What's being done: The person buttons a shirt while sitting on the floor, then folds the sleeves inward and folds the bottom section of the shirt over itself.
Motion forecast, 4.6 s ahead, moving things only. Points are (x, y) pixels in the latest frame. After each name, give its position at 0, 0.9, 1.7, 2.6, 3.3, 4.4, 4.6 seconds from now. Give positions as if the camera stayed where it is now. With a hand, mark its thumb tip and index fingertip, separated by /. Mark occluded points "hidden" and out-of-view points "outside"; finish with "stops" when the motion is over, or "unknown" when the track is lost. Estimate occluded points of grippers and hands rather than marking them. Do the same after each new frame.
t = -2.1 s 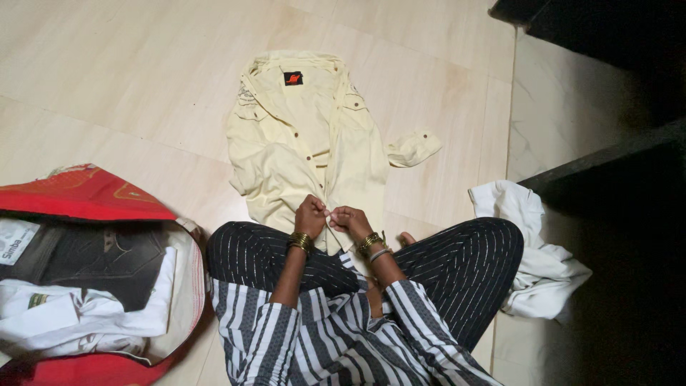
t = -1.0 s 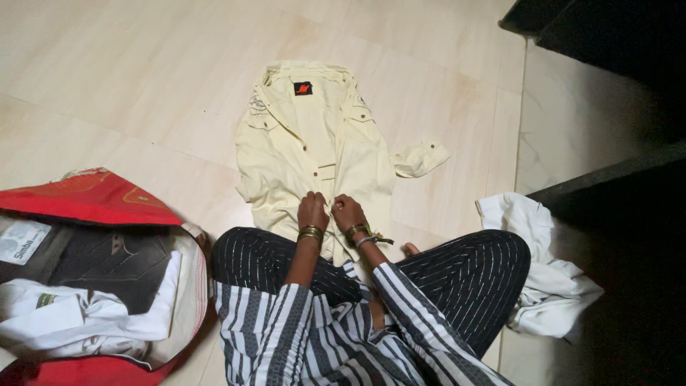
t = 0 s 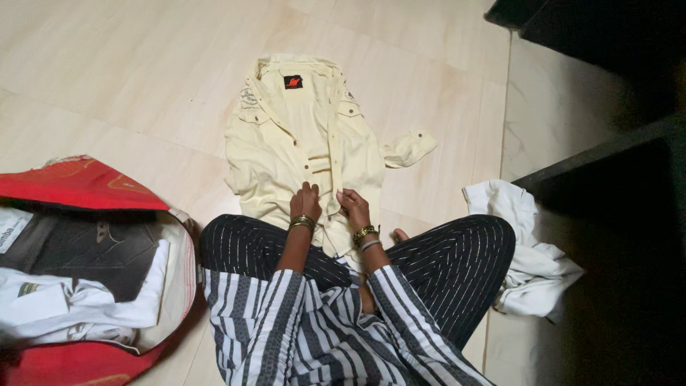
pale yellow button-up shirt: (308, 157) (310, 157) (308, 158) (307, 160) (308, 161) (312, 167) (315, 168)
right hand: (338, 194)/(338, 192) (331, 201)/(334, 198) (326, 204)/(329, 201) (328, 208)/(327, 205) (331, 205)/(329, 204) (330, 201)/(338, 201) (332, 200)/(338, 200)

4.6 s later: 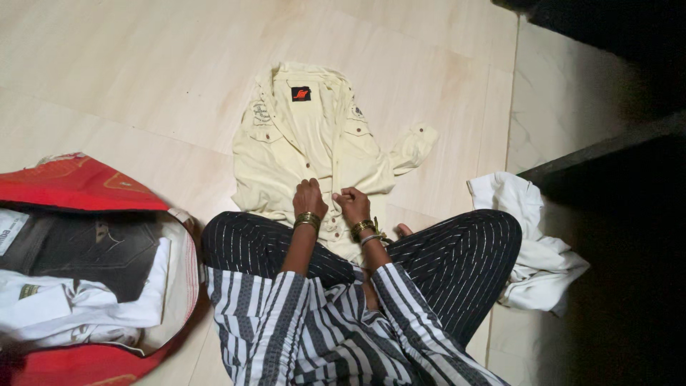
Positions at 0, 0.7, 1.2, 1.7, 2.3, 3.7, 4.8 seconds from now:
pale yellow button-up shirt: (316, 163) (318, 169) (319, 172) (319, 173) (317, 173) (320, 178) (319, 181)
left hand: (320, 199)/(315, 188) (327, 206)/(323, 204) stops
right hand: (333, 196)/(340, 195) (330, 204)/(335, 200) (329, 206)/(335, 204) (332, 207)/(334, 206) (333, 211)/(331, 209) (335, 203)/(339, 198) (331, 207)/(333, 206)

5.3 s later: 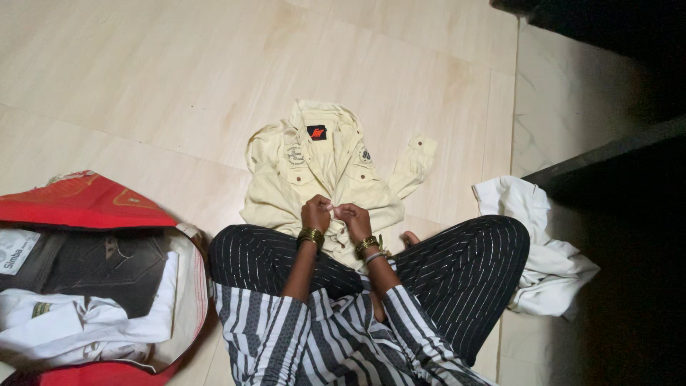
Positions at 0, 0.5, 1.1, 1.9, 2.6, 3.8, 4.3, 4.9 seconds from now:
left hand: (329, 205)/(328, 204) (330, 214)/(329, 214) (334, 192)/(322, 190) (333, 197)/(327, 187) (323, 204)/(320, 205) stops
right hand: (338, 210)/(336, 209) (344, 206)/(343, 206) (342, 195)/(347, 196) (340, 199)/(344, 195) (325, 208)/(328, 203) (330, 214)/(335, 210) (331, 212)/(333, 208) (335, 211)/(334, 209)

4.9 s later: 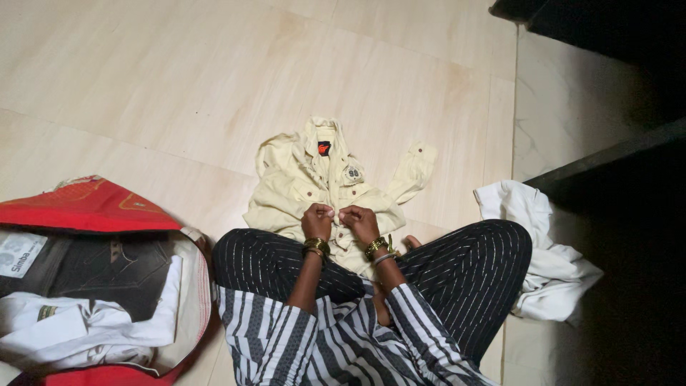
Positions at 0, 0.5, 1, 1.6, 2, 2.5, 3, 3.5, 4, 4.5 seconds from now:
left hand: (331, 211)/(329, 211) (335, 210)/(333, 211) (331, 213)/(328, 211) (328, 209)/(329, 206) (338, 190)/(338, 189) (319, 209)/(317, 208) (326, 210)/(325, 211) (326, 211)/(325, 211) (326, 212)/(326, 211) (331, 212)/(327, 211)
right hand: (340, 215)/(339, 213) (338, 217)/(340, 216) (337, 217)/(337, 217) (343, 194)/(345, 191) (345, 195)/(346, 193) (326, 211)/(328, 206) (333, 213)/(336, 208) (334, 212)/(332, 212) (333, 215)/(334, 211) (330, 216)/(336, 215)

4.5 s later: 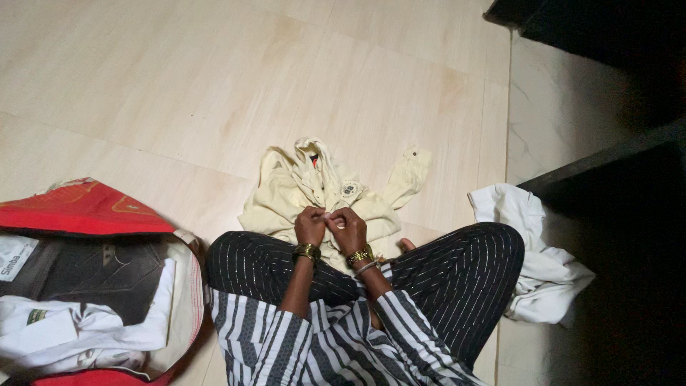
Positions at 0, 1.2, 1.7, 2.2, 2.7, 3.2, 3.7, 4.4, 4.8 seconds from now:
left hand: (328, 213)/(323, 212) (319, 200)/(319, 206) (328, 187)/(317, 195) (320, 187)/(311, 186) (316, 206)/(318, 202) (310, 212)/(306, 215) (313, 211)/(309, 210) (315, 212)/(315, 212) (310, 211)/(310, 214)
right hand: (327, 217)/(333, 216) (343, 194)/(348, 192) (348, 189)/(352, 186) (352, 192)/(355, 188) (327, 208)/(329, 202) (323, 211)/(330, 205) (320, 214)/(327, 207) (319, 215)/(327, 208) (312, 218)/(322, 209)

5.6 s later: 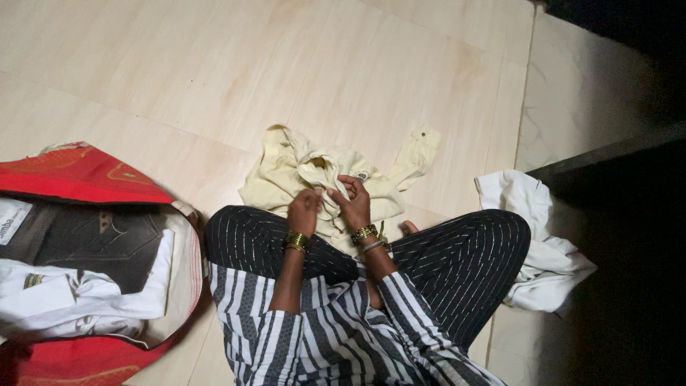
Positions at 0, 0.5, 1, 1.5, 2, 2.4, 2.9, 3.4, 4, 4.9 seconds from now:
pale yellow button-up shirt: (323, 190) (321, 192) (322, 196) (323, 195) (326, 193) (317, 211) (266, 218) (356, 24) (344, 172) (338, 174)
left hand: (320, 193)/(319, 195) (297, 184)/(299, 189) (309, 186)/(314, 196) (284, 183)/(282, 184) (291, 186)/(295, 183) (256, 226)/(266, 218) (173, 192)/(163, 176) (176, 10)/outside (267, 177)/(232, 160) (250, 183)/(219, 150)
right hand: (328, 191)/(337, 177) (326, 200)/(335, 182) (357, 181)/(355, 181) (360, 184)/(356, 176) (326, 205)/(315, 192) (354, 197)/(358, 156) (347, 248)/(335, 231) (529, 42)/(521, 25) (409, 203)/(407, 191) (443, 172)/(450, 163)

